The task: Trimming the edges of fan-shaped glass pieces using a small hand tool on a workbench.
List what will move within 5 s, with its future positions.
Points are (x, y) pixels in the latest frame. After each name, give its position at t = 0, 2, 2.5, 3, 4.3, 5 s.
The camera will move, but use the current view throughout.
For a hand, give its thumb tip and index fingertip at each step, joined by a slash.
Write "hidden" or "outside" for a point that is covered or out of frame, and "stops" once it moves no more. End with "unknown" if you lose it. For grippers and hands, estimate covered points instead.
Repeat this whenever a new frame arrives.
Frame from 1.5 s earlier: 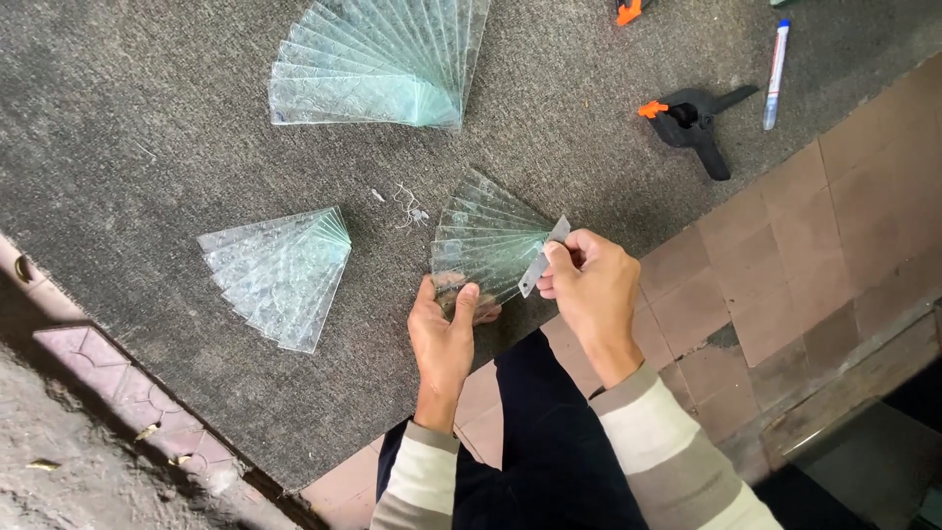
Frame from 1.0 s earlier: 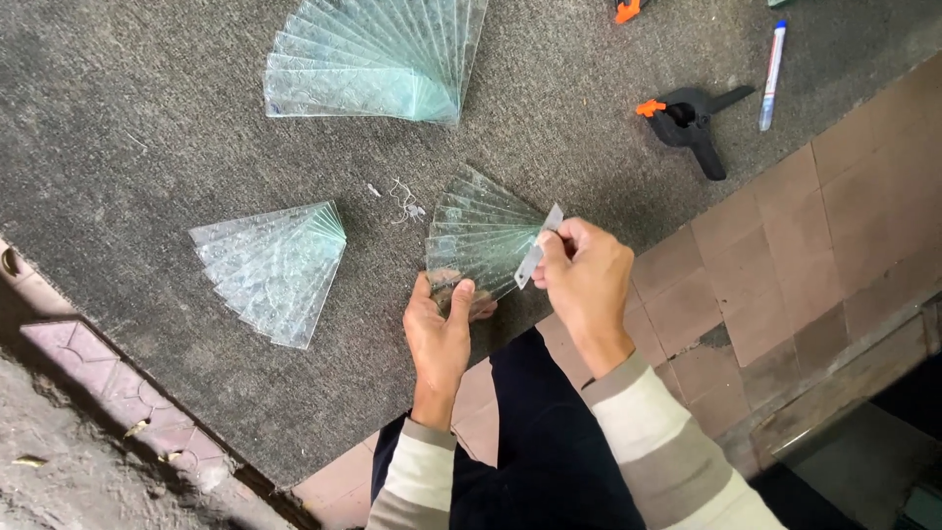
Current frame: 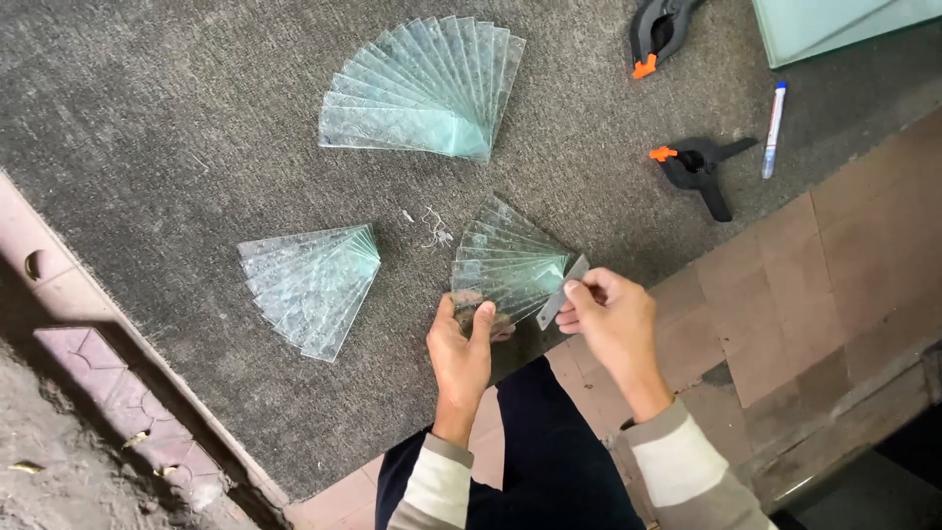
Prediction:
silver utility knife blade: (562, 293) hidden hidden (673, 334) (577, 279) (549, 287)
small fan of glass strips: (505, 262) (594, 346) (560, 357) (535, 366) (540, 276) (543, 270)

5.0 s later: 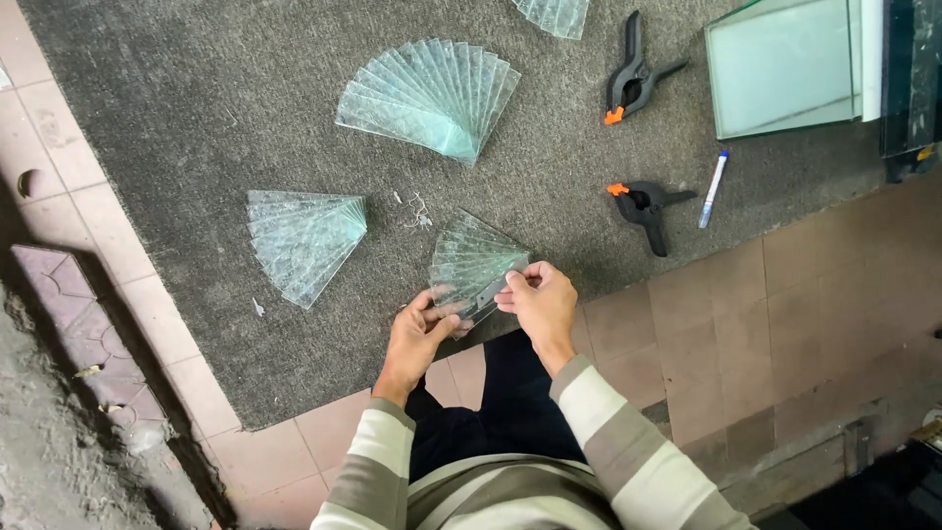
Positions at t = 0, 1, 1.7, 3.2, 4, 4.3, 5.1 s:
silver utility knife blade: (496, 290) (508, 287) (518, 278) hidden hidden (568, 226) (563, 230)
left hand: (458, 316)/(452, 287) (469, 328)/(461, 313) (466, 326)/(458, 311) stops
right hand: (511, 274)/(512, 281) (512, 274)/(511, 282) (522, 268)/(521, 275) (552, 227)/(555, 233) (548, 216)/(547, 227) (564, 228)/(581, 222) (555, 233)/(555, 221)

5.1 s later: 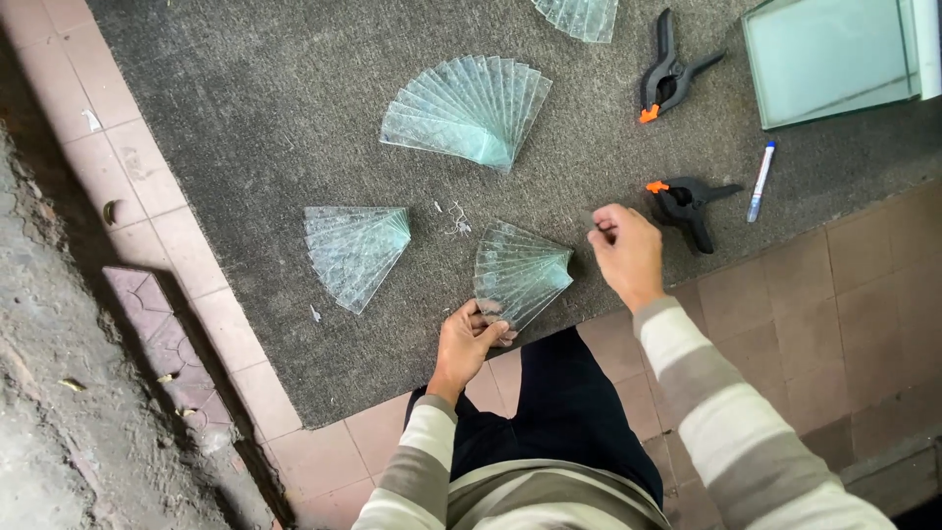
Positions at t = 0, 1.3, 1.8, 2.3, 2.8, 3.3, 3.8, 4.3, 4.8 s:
silver utility knife blade: (602, 233) (546, 280) (567, 285) (560, 276) (553, 276) (566, 279) (562, 273) (558, 268) (608, 271)
left hand: (507, 324)/(501, 310) (505, 324)/(499, 312) (506, 324)/(500, 310) (507, 324)/(502, 310) (507, 325)/(501, 311) (508, 324)/(502, 310) (508, 324)/(502, 311) (506, 324)/(501, 312) (485, 308)/(486, 305)
right hand: (594, 236)/(594, 224) (551, 271)/(553, 274) (571, 271)/(571, 269) (561, 268)/(562, 269) (558, 268)/(559, 270) (569, 268)/(570, 269) (553, 276)/(557, 280) (559, 265)/(562, 268) (616, 258)/(618, 255)

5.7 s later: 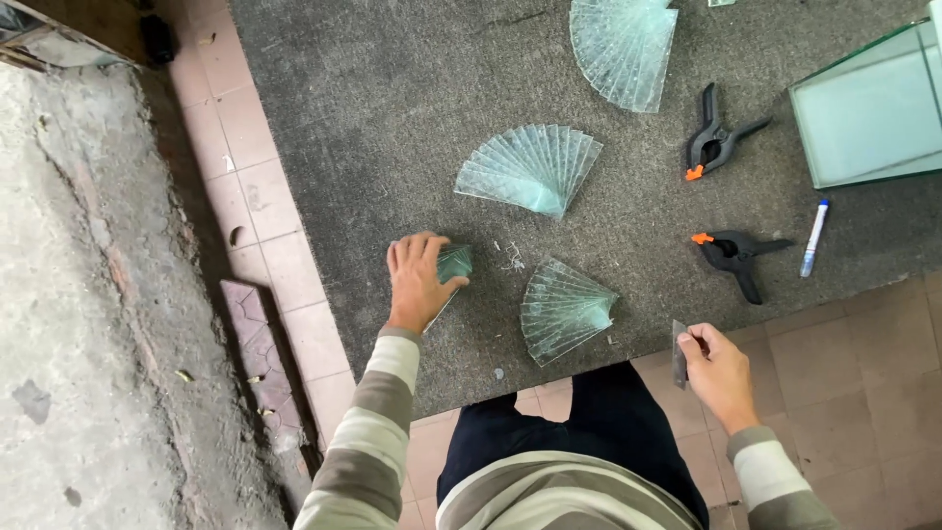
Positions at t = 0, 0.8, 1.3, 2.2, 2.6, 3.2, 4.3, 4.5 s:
silver utility knife blade: (679, 353) (668, 343) (553, 410) (499, 442) (534, 477) (537, 476) (532, 477) (530, 473)
small fan of glass strips: (447, 274) (473, 325) (497, 440) (471, 475) (478, 502) (497, 511) (504, 525) (500, 521)
left hand: (466, 282)/(448, 247) (437, 270)/(448, 269) (491, 389)/(488, 321) (427, 419)/(487, 389) (422, 442)/(494, 412) (436, 425)/(502, 409) (455, 438)/(509, 423) (453, 440)/(507, 423)
right hand: (682, 337)/(679, 341) (676, 316)/(669, 326) (550, 380)/(557, 384) (515, 406)/(519, 427) (544, 435)/(545, 462) (536, 458)/(541, 462) (540, 468)/(543, 477) (538, 472)/(543, 478)

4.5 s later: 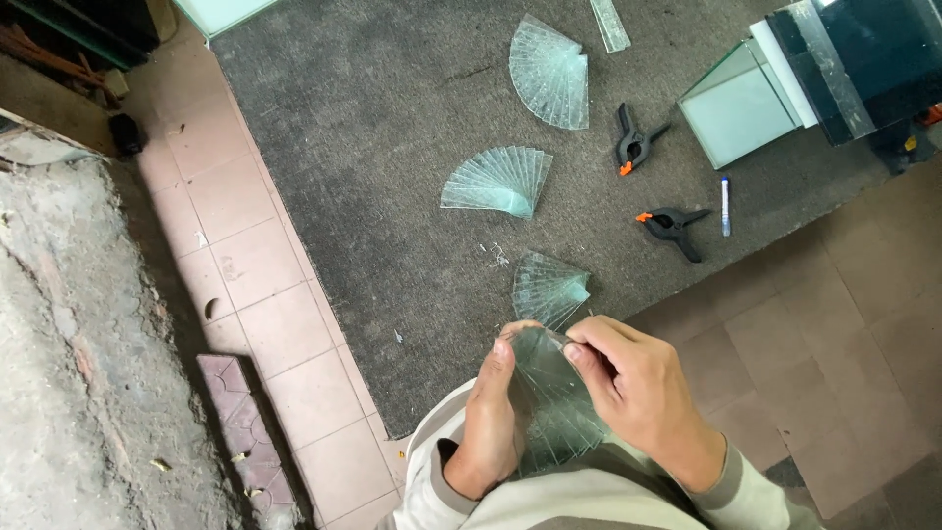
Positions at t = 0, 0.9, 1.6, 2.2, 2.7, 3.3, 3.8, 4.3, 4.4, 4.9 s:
silver utility knife blade: (567, 350) (550, 342) (540, 333) (548, 332) (570, 354) (571, 325) (492, 366) (428, 273) (419, 266) (415, 267)
small fan of glass strips: (551, 400) (545, 393) (538, 387) (443, 285) (437, 284) (438, 283) (431, 284) (423, 289) stops
left hand: (502, 341)/(539, 330) (496, 338)/(531, 327) (489, 330)/(524, 317) (389, 269)/(405, 265) (386, 280)/(388, 271) (401, 265)/(401, 267) (365, 266)/(371, 270) (404, 284)/(389, 265) (412, 286)/(393, 264) (412, 284)/(396, 263)
right hand: (573, 343)/(576, 355) (558, 334)/(563, 350) (547, 324)/(553, 336) (539, 304)/(548, 323) (557, 332)/(567, 350) (560, 305)/(568, 323) (491, 345)/(492, 364) (430, 271)/(433, 274) (421, 262)/(425, 266) (413, 261)/(420, 268)

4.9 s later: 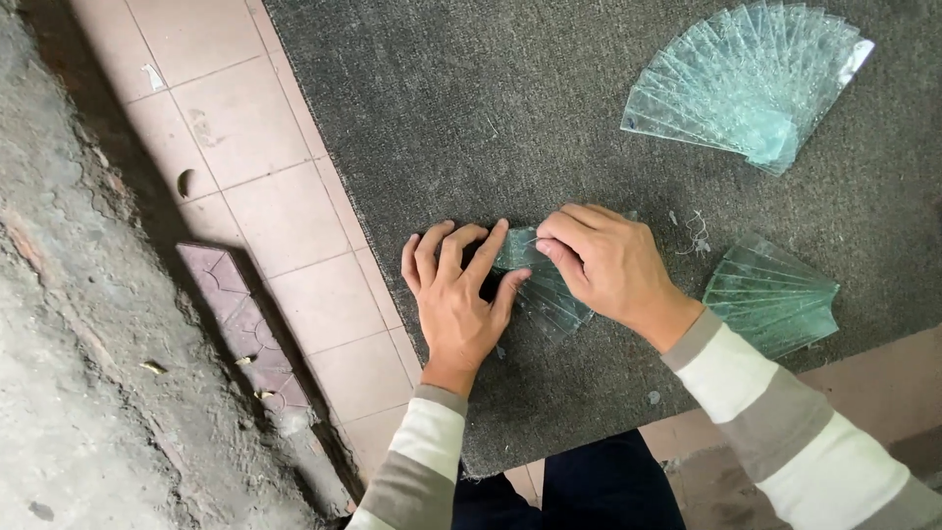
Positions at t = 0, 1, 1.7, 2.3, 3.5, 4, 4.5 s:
silver utility knife blade: (542, 244) (538, 244) (535, 250) (535, 276) (538, 279) (517, 258) (620, 276)
left hand: (530, 269)/(502, 226) (527, 270)/(501, 228) (522, 269)/(503, 227) (506, 264)/(503, 241) (494, 261)/(503, 242) (493, 260)/(503, 242) (524, 239)/(516, 228)
right hand: (542, 233)/(550, 244) (538, 237)/(548, 253) (545, 245)/(554, 263) (538, 238)/(542, 265) (541, 239)/(542, 264) (524, 222)/(523, 244) (631, 240)/(619, 260)

